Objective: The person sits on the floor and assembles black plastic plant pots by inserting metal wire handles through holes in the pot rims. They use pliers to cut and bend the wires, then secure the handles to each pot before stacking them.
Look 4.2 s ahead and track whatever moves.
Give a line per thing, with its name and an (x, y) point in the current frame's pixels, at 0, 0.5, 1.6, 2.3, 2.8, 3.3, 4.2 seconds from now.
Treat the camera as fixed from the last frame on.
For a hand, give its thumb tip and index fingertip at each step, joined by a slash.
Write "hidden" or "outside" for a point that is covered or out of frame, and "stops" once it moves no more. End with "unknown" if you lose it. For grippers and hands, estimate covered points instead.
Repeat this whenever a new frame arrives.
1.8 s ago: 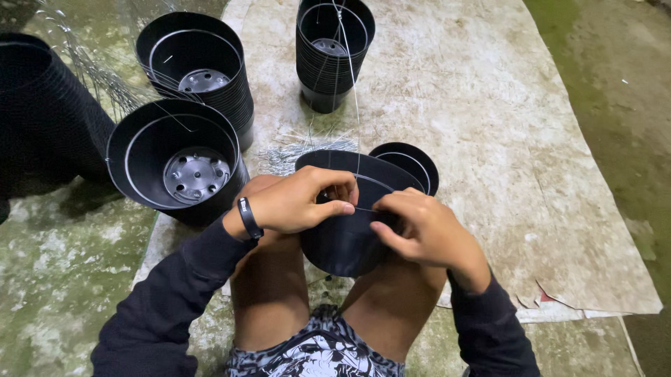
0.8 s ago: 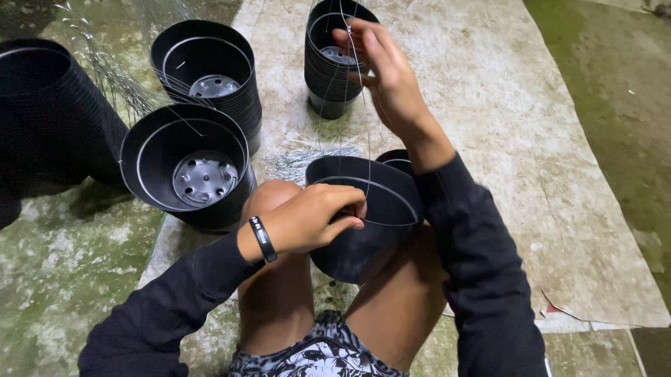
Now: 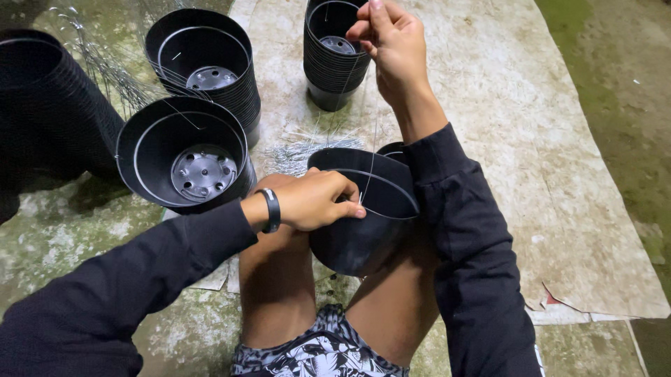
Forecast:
black plastic plant pot: (363, 212) (360, 211) (344, 210) (345, 213) (349, 216) (359, 215) (451, 94)
wire pot hanger: (370, 79) (374, 79) (345, 72) (353, 73) (351, 81) (338, 88) (365, 40)
left hand: (364, 214)/(349, 211) (361, 212)/(349, 210) (361, 214)/(355, 205) (359, 209)/(356, 209) (352, 214)/(357, 200) (363, 214)/(363, 206) (388, 116)/(372, 101)
right hand: outside/(362, 14) outside/(376, 13) (367, 186)/(363, 182) (366, 179)/(366, 182) (366, 186)/(361, 178) (391, 232)/(396, 225) (408, 146)/(411, 151)

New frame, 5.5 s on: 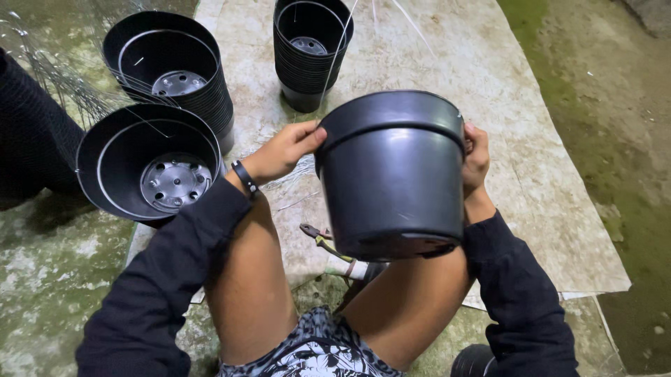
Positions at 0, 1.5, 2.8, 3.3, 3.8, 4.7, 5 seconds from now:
black plastic plant pot: (391, 173) (343, 201) (339, 201) (344, 201) (389, 112) (384, 98) (343, 112)
wire pot hanger: (362, 26) (411, 96) (401, 85) (401, 85) (419, 46) (333, 78) (341, 95)
left hand: (326, 134)/(331, 146) (358, 185)/(359, 176) (355, 193)/(361, 185) (361, 190)/(356, 184) (347, 119)/(341, 119) (336, 117)/(328, 127) (300, 113)/(291, 112)
right hand: (472, 124)/(453, 143) (372, 162)/(372, 164) (364, 165)/(363, 167) (385, 210)/(384, 196) (369, 153)/(369, 149) (347, 145)/(349, 145) (338, 223)/(323, 215)

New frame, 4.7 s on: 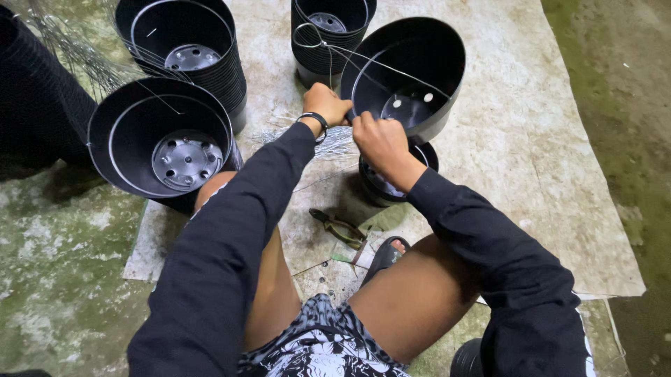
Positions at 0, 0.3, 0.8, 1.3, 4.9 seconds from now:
black plastic plant pot: (404, 82) (360, 95) (329, 194) (334, 234) (159, 138)
wire pot hanger: (351, 58) (358, 77) (288, 138) (306, 117) hidden
left hand: (352, 100)/(343, 111) (315, 94)/(305, 92) (302, 144)/(302, 139) (300, 106)/(318, 102) unknown
right hand: (362, 130)/(363, 130) (349, 211)/(333, 201) (393, 211)/(383, 207) (368, 275)/(346, 254) (284, 187)/(285, 172)

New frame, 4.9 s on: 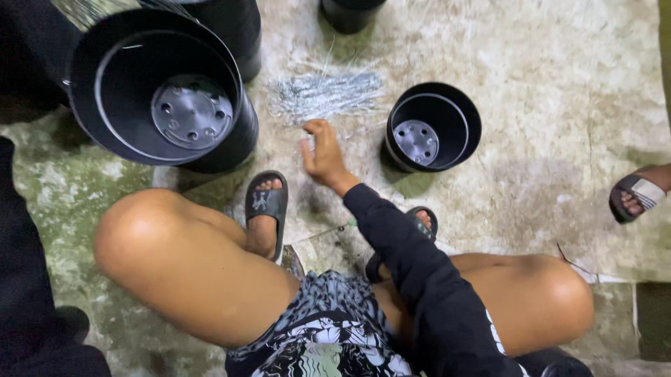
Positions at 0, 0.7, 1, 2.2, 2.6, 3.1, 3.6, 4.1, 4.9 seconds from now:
wire pot hanger: hidden hidden hidden (341, 80) (329, 35) (313, 17) (313, 21) (327, 30) (301, 25)
right hand: (301, 145)/(302, 129) (287, 154)/(287, 149) (304, 127)/(304, 115) (343, 88)/(339, 94) (330, 94)/(337, 97) (325, 85)/(330, 87) (330, 78)/(329, 91) (322, 104)/(328, 105) (320, 92)/(327, 98)

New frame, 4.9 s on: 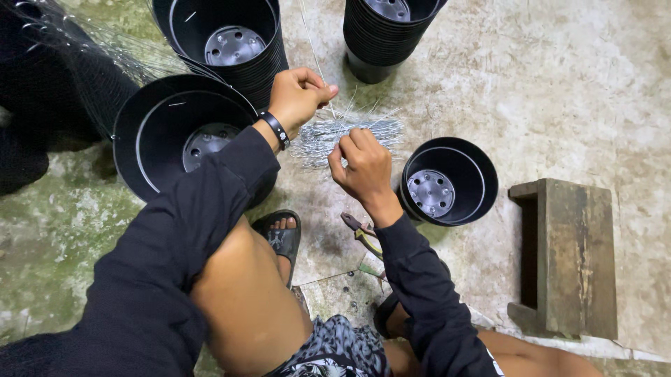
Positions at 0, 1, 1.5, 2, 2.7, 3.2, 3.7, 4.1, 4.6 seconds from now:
wire pot hanger: (325, 84) (291, 55) (305, 69) (309, 100) (313, 104) (344, 125) (373, 164) (336, 212) (339, 216)
left hand: (336, 87)/(324, 91) (294, 41)/(287, 48) (288, 27)/(286, 34) (277, 25)/(276, 32) (304, 30)/(301, 32) (378, 53)/(377, 54) (384, 168)/(382, 165) (336, 207)/(340, 212) (338, 213)/(341, 218)
right hand: (337, 145)/(344, 151) (377, 170)/(383, 180) (390, 169)/(390, 187) (350, 195)/(356, 199) (326, 211)/(330, 199) (318, 228)/(321, 195) (359, 248)/(371, 224) (359, 237)/(371, 227) (354, 239)/(349, 230)

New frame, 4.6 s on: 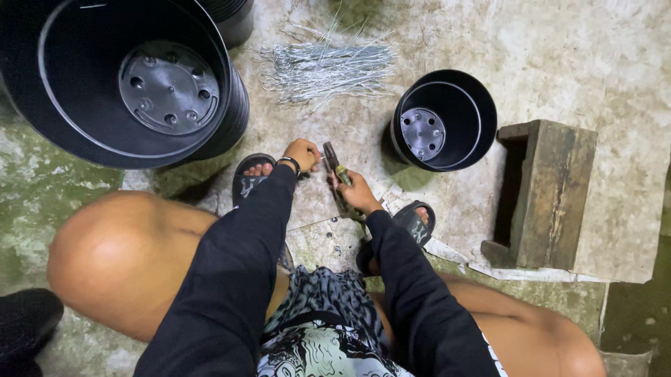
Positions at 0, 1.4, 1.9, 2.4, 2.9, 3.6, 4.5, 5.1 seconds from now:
wire pot hanger: (319, 158) (319, 162) (320, 163) (328, 159) (343, 157) (405, 122) (418, 145) (417, 147)
pliers with yellow-black handles: (339, 172) (333, 173) (332, 173) (357, 174) (368, 186) stops
left hand: (318, 155)/(321, 160) (324, 158)/(324, 159) (323, 157)/(324, 159) (330, 156)/(330, 158) (343, 153)/(345, 156) (399, 126)/(397, 127) (415, 145)/(412, 144) (417, 146)/(412, 145)
right hand: (335, 182)/(330, 173) (323, 186)/(329, 176) (325, 180)/(330, 172) (348, 179)/(364, 164) (343, 149)/(343, 150) (421, 117)/(425, 117) (423, 150)/(425, 145) (424, 152)/(426, 148)

